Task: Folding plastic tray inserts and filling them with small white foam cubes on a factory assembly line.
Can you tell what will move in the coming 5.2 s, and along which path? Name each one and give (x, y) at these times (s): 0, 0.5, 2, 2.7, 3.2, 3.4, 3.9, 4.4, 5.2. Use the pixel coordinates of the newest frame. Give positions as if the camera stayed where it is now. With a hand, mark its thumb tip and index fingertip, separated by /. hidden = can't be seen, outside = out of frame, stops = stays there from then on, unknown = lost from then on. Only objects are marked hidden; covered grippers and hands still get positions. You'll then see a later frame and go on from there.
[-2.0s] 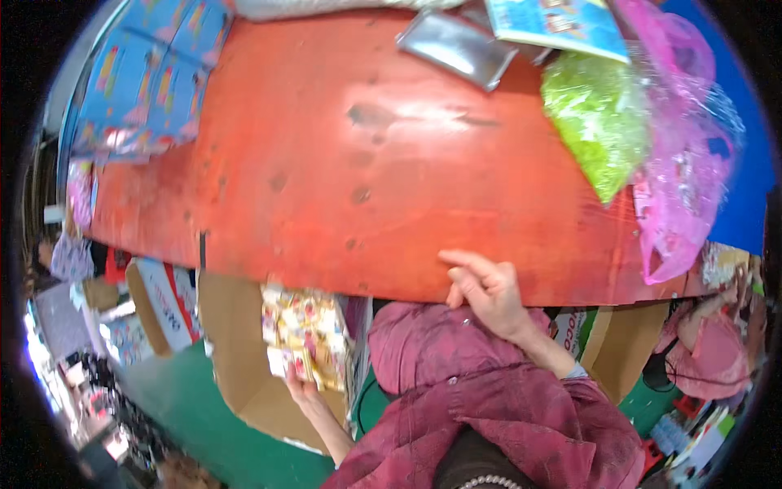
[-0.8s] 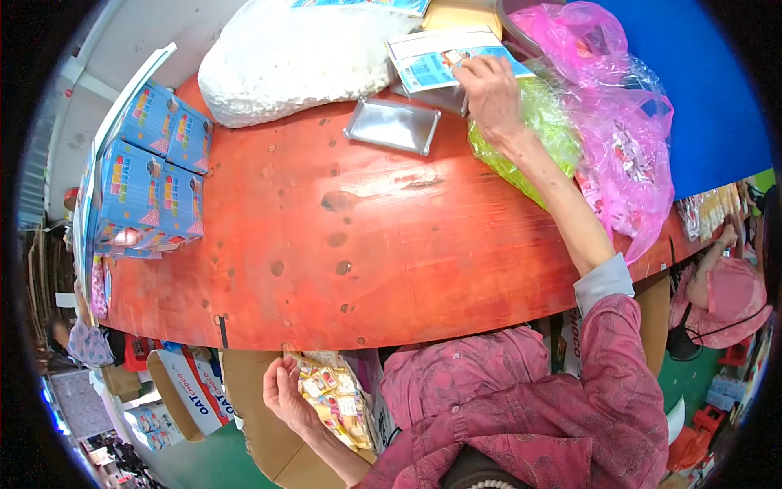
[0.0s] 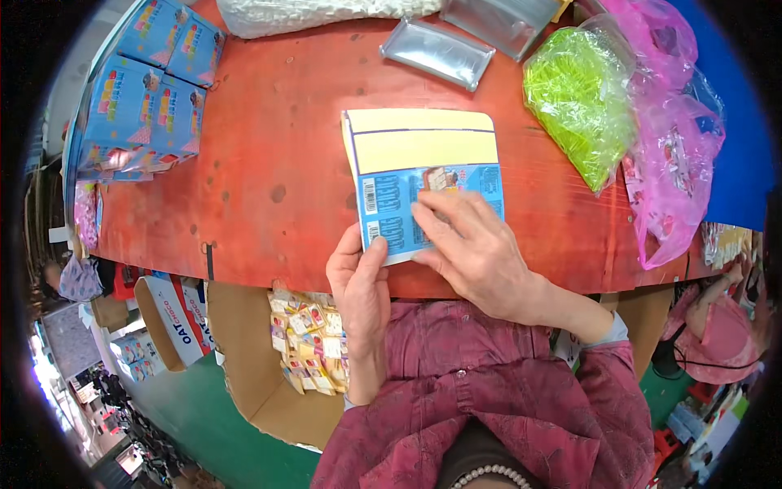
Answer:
stack of blue and yellow label sheets: (425, 181) (461, 216) (459, 232) (471, 227) (476, 229) (477, 229) (479, 229) (481, 231) (490, 222)
blue sticker label strip: (428, 186) (516, 237) (426, 242) (437, 241) (438, 236) (437, 235) (438, 235) (439, 235) (597, 216)
left hand: (377, 241)/(379, 214) (410, 264)/(415, 255) (426, 276)/(427, 269) (431, 273)/(429, 269) (428, 265)/(428, 265) (431, 263)/(428, 261) (431, 264)/(428, 260) (432, 259)/(429, 257) (421, 242)/(429, 243)
right hand: (428, 264)/(418, 216) (418, 267)/(416, 231) (433, 273)/(427, 254) (449, 271)/(439, 253) (450, 267)/(444, 256) (449, 263)/(444, 250) (449, 264)/(442, 250) (444, 259)/(445, 247) (646, 215)/(641, 188)

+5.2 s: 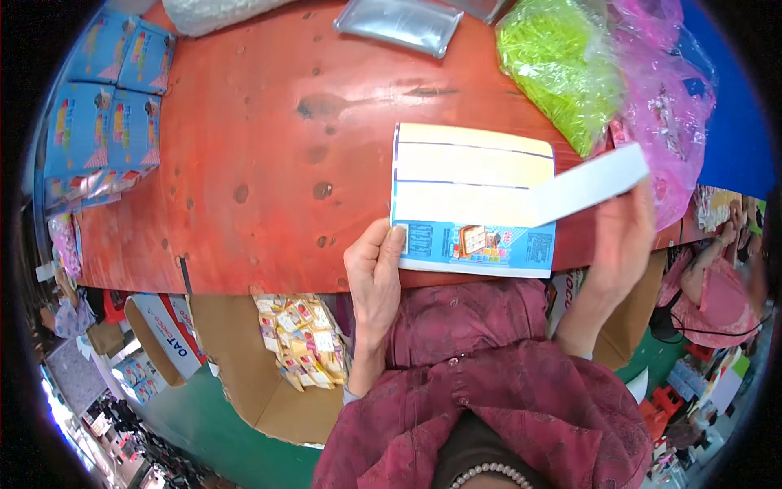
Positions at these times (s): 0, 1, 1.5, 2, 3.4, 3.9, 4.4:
stack of blue and yellow label sheets: (473, 199) (495, 196) (495, 196) (495, 196) (491, 209) (481, 211) (494, 214)
blue sticker label strip: (589, 185) (642, 225) (635, 214) (636, 221) (661, 187) (657, 202) (585, 216)
clear plastic lid: (398, 23) (436, 11) (401, 26) outside outside stops
left hand: (399, 228)/(408, 228) (399, 40)/(410, 21) (380, 68)/(383, 66) outside (444, 170)/(432, 170) (425, 177)/(427, 175) (429, 182)/(433, 174)
right hand: (643, 182)/(635, 153) (690, 243)/(693, 216) (675, 225)/(676, 205) (676, 233)/(678, 210) (710, 204)/(706, 183) (711, 201)/(700, 186) (631, 266)/(614, 249)

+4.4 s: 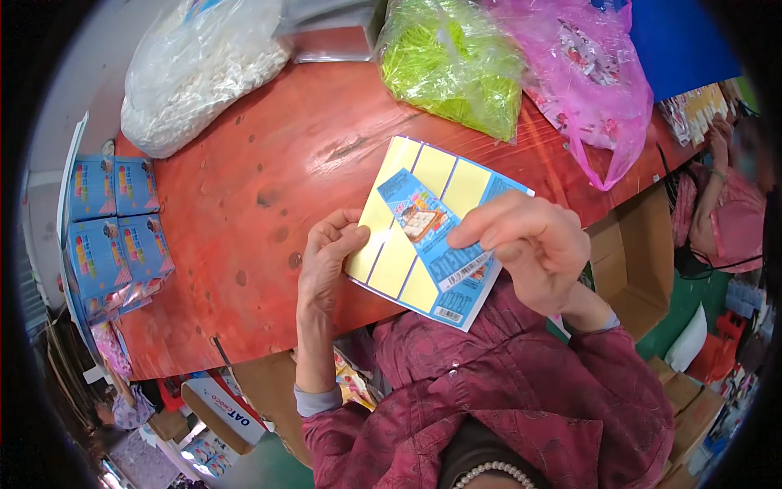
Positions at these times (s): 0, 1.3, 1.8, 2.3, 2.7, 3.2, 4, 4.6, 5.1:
stack of blue and yellow label sheets: (434, 232) (377, 199) stops
blue sticker label strip: (431, 227) (590, 289) (564, 287) (552, 274) (540, 265) (552, 254) (537, 252) (535, 252) (549, 252)
left hand: (366, 227)/(372, 217) (556, 268)/(561, 283) (549, 272)/(549, 280) (541, 264)/(542, 269) (544, 269)/(543, 275) (557, 260)/(550, 269) (543, 256)/(540, 262) (537, 246)/(532, 263) (538, 248)/(538, 260)
right hand: (502, 254)/(492, 240) (639, 315)/(630, 320) (591, 323)/(584, 319) (574, 311)/(566, 305) (554, 293)/(548, 290) (559, 281)/(550, 280) (541, 268)/(533, 270) (536, 269)/(528, 271) (551, 263)/(550, 261)

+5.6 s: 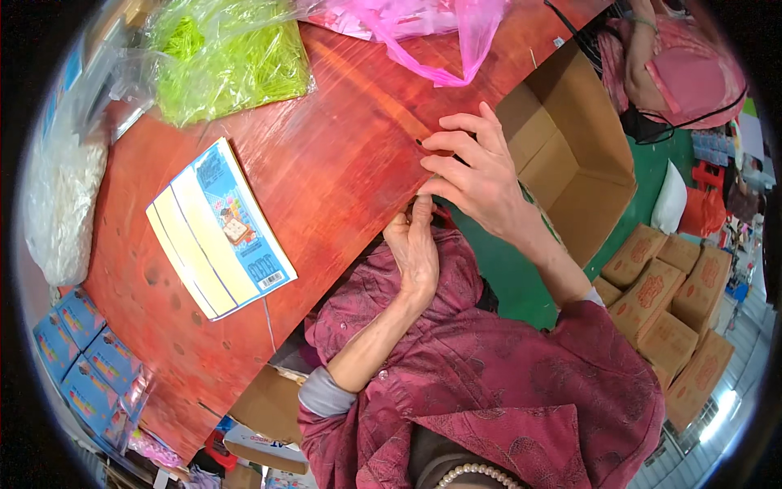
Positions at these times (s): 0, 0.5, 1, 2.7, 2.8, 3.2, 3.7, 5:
stack of blue and yellow label sheets: (221, 231) (221, 231) (221, 231) (120, 221) (120, 217) hidden hidden hidden
clear plastic lid: hidden hidden (97, 71) (97, 71) (97, 71) (97, 71) (97, 71) (98, 106)
stack of clear plastic lids: (127, 92) (127, 92) (127, 92) (127, 92) (127, 92) (127, 92) (127, 92) (132, 114)
left hand: (425, 193)/(428, 191) (421, 196)/(414, 188) (379, 197)/(378, 189) (131, 297)/(121, 278) (128, 294)/(118, 272) (102, 285)/(103, 257) (165, 241)/(170, 228) (84, 148)/(117, 139)
right hand: (430, 191)/(432, 164) (426, 189)/(431, 161) (435, 178)/(441, 159) (118, 231)/(138, 156) (115, 228)/(135, 158) unknown

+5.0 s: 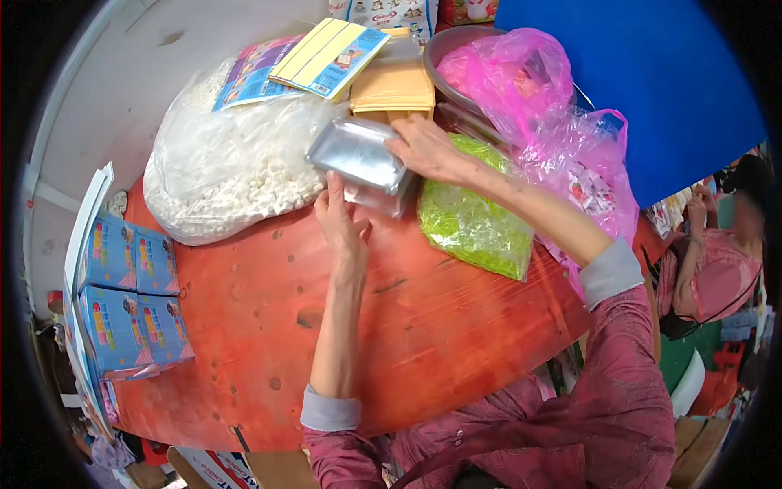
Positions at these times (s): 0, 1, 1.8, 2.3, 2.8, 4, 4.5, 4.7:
clear plastic lid: (359, 153) (357, 176) (358, 177) (359, 177) (357, 176) (359, 168) (372, 135) (377, 125)
stack of clear plastic lids: (370, 183) (366, 196) (367, 197) (369, 196) (366, 196) (370, 190) (381, 151) (377, 148)
stack of beige plastic trays: hidden hidden hidden hidden hidden (386, 108) (420, 46) (440, 60)
left hand: (330, 174)/(337, 186) (350, 196)/(349, 197) (349, 198)/(349, 197) (350, 197)/(348, 196) (349, 197)/(348, 196) (354, 189)/(349, 189) (379, 144)/(373, 150) (394, 131)/(381, 147)
right hand: (388, 144)/(398, 135) (420, 141)/(411, 121) (423, 136)/(412, 110) (418, 138)/(412, 110) (415, 138)/(404, 104) (422, 114)/(408, 100) (438, 71)/(441, 48) (461, 87)/(462, 57)

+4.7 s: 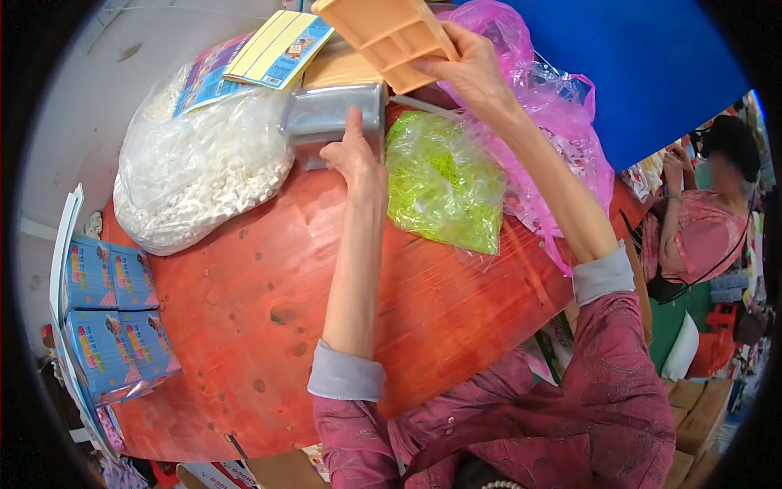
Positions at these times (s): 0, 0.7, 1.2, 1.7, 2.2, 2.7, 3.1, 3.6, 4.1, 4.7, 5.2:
stack of beige plastic trays: (387, 37) (333, 313) (338, 265) (310, 324) (269, 392) (244, 427) (253, 380) (220, 410) stops
beige plastic compartment tray: hidden (309, 356) (332, 376) (311, 398) (288, 348) (327, 330) (319, 328) (319, 378) (321, 373) (331, 369) (340, 371)
left hand: (350, 116)/(340, 133) (277, 361)/(296, 306) (287, 365)/(317, 331) (289, 389)/(302, 356) (270, 413)/(266, 389) (239, 438)/(235, 426) (246, 389)/(243, 380) (242, 416)/(237, 413) (322, 378)/(323, 377) (329, 379)/(332, 376) (336, 378)/(340, 375)
right hand: (411, 60)/(410, 31) (368, 330)/(351, 320) (376, 287)/(361, 264) (327, 320)/(325, 305) (293, 394)/(280, 370) (359, 359)/(355, 356) (352, 345)/(358, 343) (342, 381)/(346, 379) (345, 380)/(351, 380) (347, 379)/(349, 382) (355, 379)/(357, 381)

